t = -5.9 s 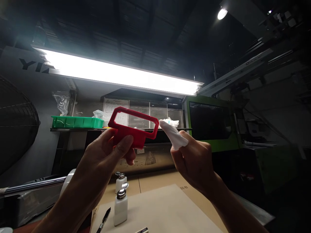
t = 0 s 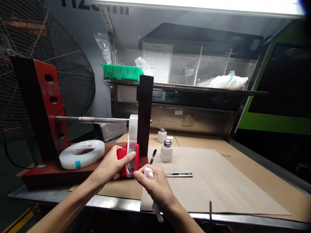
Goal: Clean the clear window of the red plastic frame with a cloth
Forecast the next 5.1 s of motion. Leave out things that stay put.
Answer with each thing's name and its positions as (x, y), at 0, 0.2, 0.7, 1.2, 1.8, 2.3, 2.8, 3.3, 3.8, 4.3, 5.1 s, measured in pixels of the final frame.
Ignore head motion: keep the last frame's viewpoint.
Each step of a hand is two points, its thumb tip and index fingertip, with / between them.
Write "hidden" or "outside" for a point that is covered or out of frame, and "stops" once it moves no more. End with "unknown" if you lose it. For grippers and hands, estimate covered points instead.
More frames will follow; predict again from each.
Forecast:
red plastic frame: (128, 160) (128, 160) (127, 161) (126, 161) (125, 160) (125, 161) (119, 169) (124, 175) (121, 186) (118, 176) (119, 152)
white cloth: (152, 184) (152, 185) (144, 182) (197, 175) (162, 147) (145, 149) (167, 163) (183, 175) (154, 166) (142, 181) (150, 160)
metal utility knife: (178, 175) (178, 175) (178, 175) (169, 175) (153, 144) (141, 144) (166, 164) (184, 178) stops
left hand: (138, 150)/(127, 154) (138, 150)/(126, 153) (136, 151)/(126, 152) (137, 152)/(126, 153) (134, 148)/(126, 153) (133, 148)/(126, 154) (127, 153)/(120, 162) (133, 155)/(133, 161) (121, 159)/(116, 176) (109, 158)/(110, 158) (114, 144)/(114, 141)
right hand: (134, 173)/(139, 178) (135, 173)/(139, 179) (138, 180)/(132, 168) (169, 172)/(170, 176) (159, 146)/(155, 147) (148, 143)/(144, 146) (167, 162)/(165, 166) (155, 175)/(136, 164) (141, 169)/(139, 172) (125, 189)/(127, 189) (132, 141)/(136, 147)

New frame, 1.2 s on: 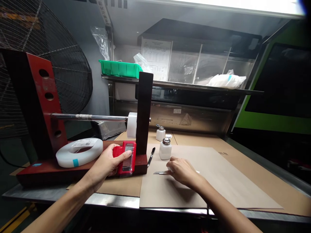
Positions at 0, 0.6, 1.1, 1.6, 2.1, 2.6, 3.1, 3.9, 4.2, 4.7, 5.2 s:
red plastic frame: (125, 159) (124, 158) (124, 159) (118, 167) (123, 173) (120, 184) (117, 174) (118, 150) (119, 152) (126, 156) (126, 157)
white cloth: (195, 172) (161, 145) (144, 147) (165, 161) (182, 172) (153, 164) (141, 179) (149, 158) (149, 166) (149, 181) (150, 181)
metal utility knife: (168, 173) (152, 142) (140, 142) (165, 162) (184, 175) stops
left hand: (136, 149)/(125, 151) (133, 146)/(125, 152) (132, 146)/(125, 152) (125, 151)/(119, 160) (132, 153)/(132, 159) (120, 157)/(115, 174) (108, 156)/(109, 156) (112, 142)/(112, 139) (114, 143)/(115, 144) (127, 145)/(123, 147) (130, 148)/(121, 147)
right hand: (168, 170)/(168, 173) (158, 144)/(154, 145) (147, 141)/(143, 144) (166, 160)/(164, 164) (154, 173)/(135, 162) (140, 167)/(138, 170) (125, 186)/(126, 187) (131, 139)/(135, 145) (131, 145)/(135, 150) (129, 171)/(135, 175) (131, 172)/(137, 176)

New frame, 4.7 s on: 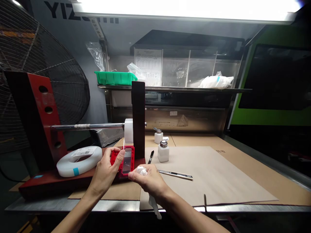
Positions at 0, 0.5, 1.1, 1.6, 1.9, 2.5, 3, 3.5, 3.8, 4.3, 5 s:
red plastic frame: (124, 161) (124, 161) (124, 162) (124, 162) (123, 162) (123, 162) (123, 162) (122, 163) (122, 162) (121, 164) (120, 177)
white cloth: (147, 183) (148, 183) (148, 183) (139, 163) (136, 174) (166, 170) (161, 163) (173, 168) (153, 150) (166, 149) (171, 174)
metal utility knife: (175, 174) (175, 174) (175, 174) (175, 174) (175, 174) (175, 174) (175, 174) (169, 167) (150, 145) (136, 146) (166, 175)
left hand: (124, 150)/(121, 153) (127, 153)/(119, 152) (128, 153)/(119, 152) (128, 155)/(118, 152) (126, 153)/(119, 153) (118, 151)/(118, 153) (117, 152)/(119, 154) (128, 150)/(119, 155) (128, 150)/(118, 157) (127, 151)/(118, 158) (123, 159)/(117, 170)
right hand: (127, 175)/(133, 179) (129, 176)/(135, 179) (129, 177)/(136, 179) (134, 168)/(128, 164) (131, 182)/(123, 177) (138, 172)/(126, 149) (160, 165)/(160, 166) (170, 168)/(168, 166) (151, 147)/(148, 148) (143, 146)/(139, 149) (169, 175)/(167, 174)

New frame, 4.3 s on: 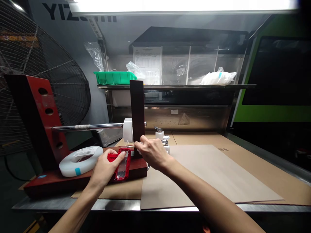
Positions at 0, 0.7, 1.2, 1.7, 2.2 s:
red plastic frame: (121, 164) (119, 177) (134, 190) (134, 193) (131, 194)
white cloth: (166, 149) (171, 173) (154, 192) (153, 201) (155, 214)
metal utility knife: (133, 146) (166, 175) (185, 183) stops
left hand: (127, 151)/(118, 158) (122, 159)/(117, 170) (135, 166)/(131, 177) (133, 169)/(130, 180) (128, 169)/(126, 181)
right hand: (142, 145)/(139, 149) (170, 174)/(167, 173) (152, 200)/(137, 191) (149, 215)/(136, 204) (151, 230)/(130, 217)

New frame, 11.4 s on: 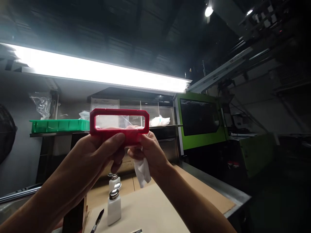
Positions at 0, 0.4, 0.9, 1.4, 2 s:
red plastic frame: (120, 126) (120, 104) (117, 107) (111, 114) (104, 129)
white cloth: (142, 168) (144, 148) (145, 144) (138, 158) (151, 149)
left hand: (128, 135)/(126, 149) (131, 114)/(131, 126) (123, 110)/(130, 126) (122, 117)/(123, 137) (111, 133)/(112, 155)
right hand: (132, 132)/(138, 142) (130, 115)/(140, 124) (137, 108)/(143, 120) (135, 150)/(113, 137) (141, 140)/(143, 114)

